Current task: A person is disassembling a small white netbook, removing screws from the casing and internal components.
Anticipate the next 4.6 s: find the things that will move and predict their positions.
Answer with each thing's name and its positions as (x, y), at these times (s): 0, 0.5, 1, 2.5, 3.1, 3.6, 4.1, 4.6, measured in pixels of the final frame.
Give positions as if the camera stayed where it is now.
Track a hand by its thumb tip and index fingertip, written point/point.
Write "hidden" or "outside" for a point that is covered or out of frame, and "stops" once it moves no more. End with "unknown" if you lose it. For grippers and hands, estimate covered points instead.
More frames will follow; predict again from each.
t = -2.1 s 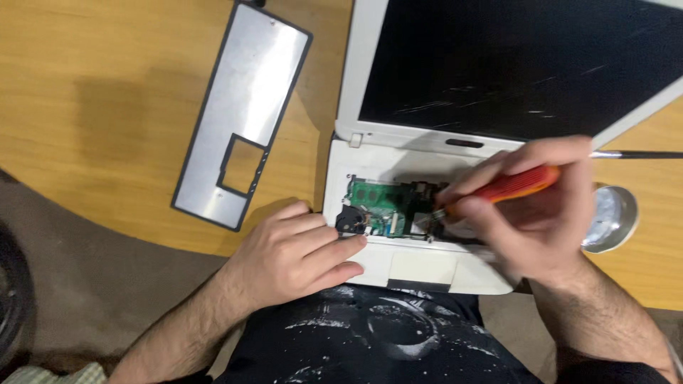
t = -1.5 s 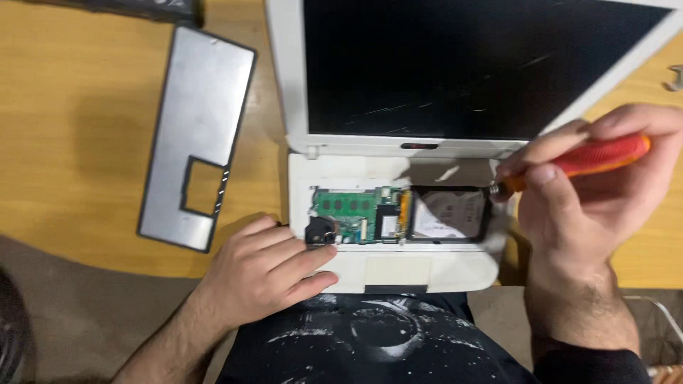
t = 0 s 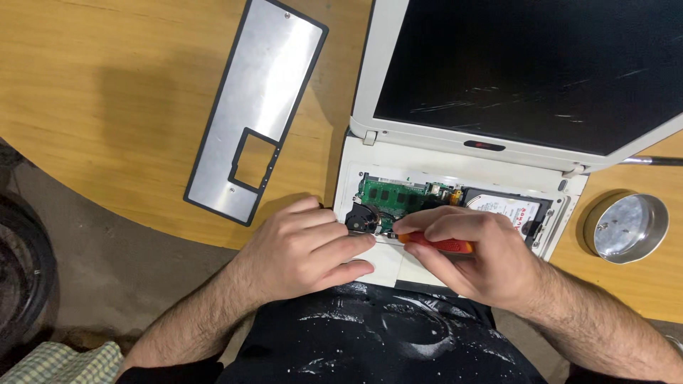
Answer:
red and orange screwdriver: (432, 242) (424, 247) (398, 248) (437, 247) (428, 263) (448, 286) stops
right hand: (415, 252)/(436, 235) (397, 258)/(416, 254) (397, 268)/(411, 264) (411, 252)/(435, 237) (402, 264)/(415, 255) (412, 282)/(409, 265) (410, 282)/(410, 267) (405, 271)/(417, 263)

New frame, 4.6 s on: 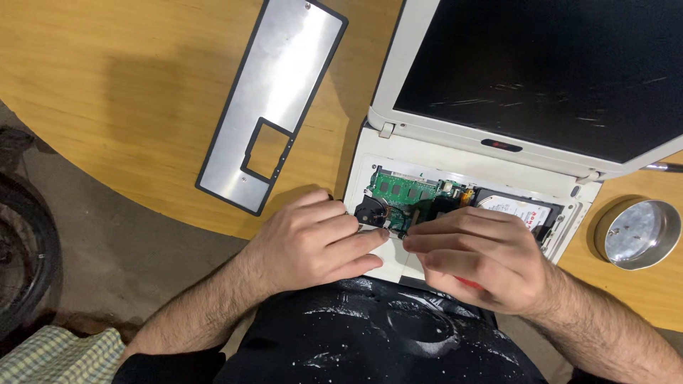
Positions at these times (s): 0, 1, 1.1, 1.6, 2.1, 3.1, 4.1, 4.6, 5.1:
red and orange screwdriver: (465, 282) (456, 250) (460, 248) (459, 252) (459, 251) (463, 254) (426, 255) (408, 257) (388, 260)
left hand: (387, 258)/(381, 236) (391, 231)/(383, 231) (390, 231)/(381, 230) (389, 227)/(381, 227) (395, 226)/(386, 228) (398, 237)/(390, 221) (384, 248)/(378, 233) (391, 259)/(376, 211) (401, 250)/(400, 237)
right hand: (417, 268)/(430, 260) (427, 257)/(449, 241) (431, 257)/(459, 234) (427, 257)/(459, 240) (430, 258)/(459, 241) (428, 254)/(462, 243) (404, 260)/(418, 255) (389, 261)/(401, 260) (393, 277)/(401, 271)

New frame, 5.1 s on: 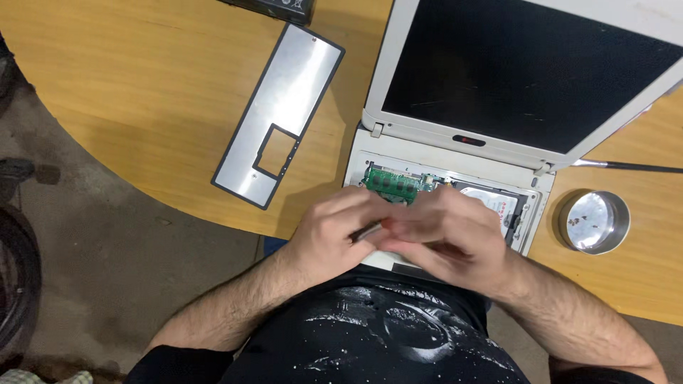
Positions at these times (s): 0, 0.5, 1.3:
red and orange screwdriver: (382, 226) (396, 226) (398, 221)
left hand: (393, 229)/(391, 217) (399, 237)/(371, 225) (392, 229)/(382, 212)
right hand: (387, 243)/(393, 232) (380, 240)/(393, 220) (384, 231)/(394, 213)

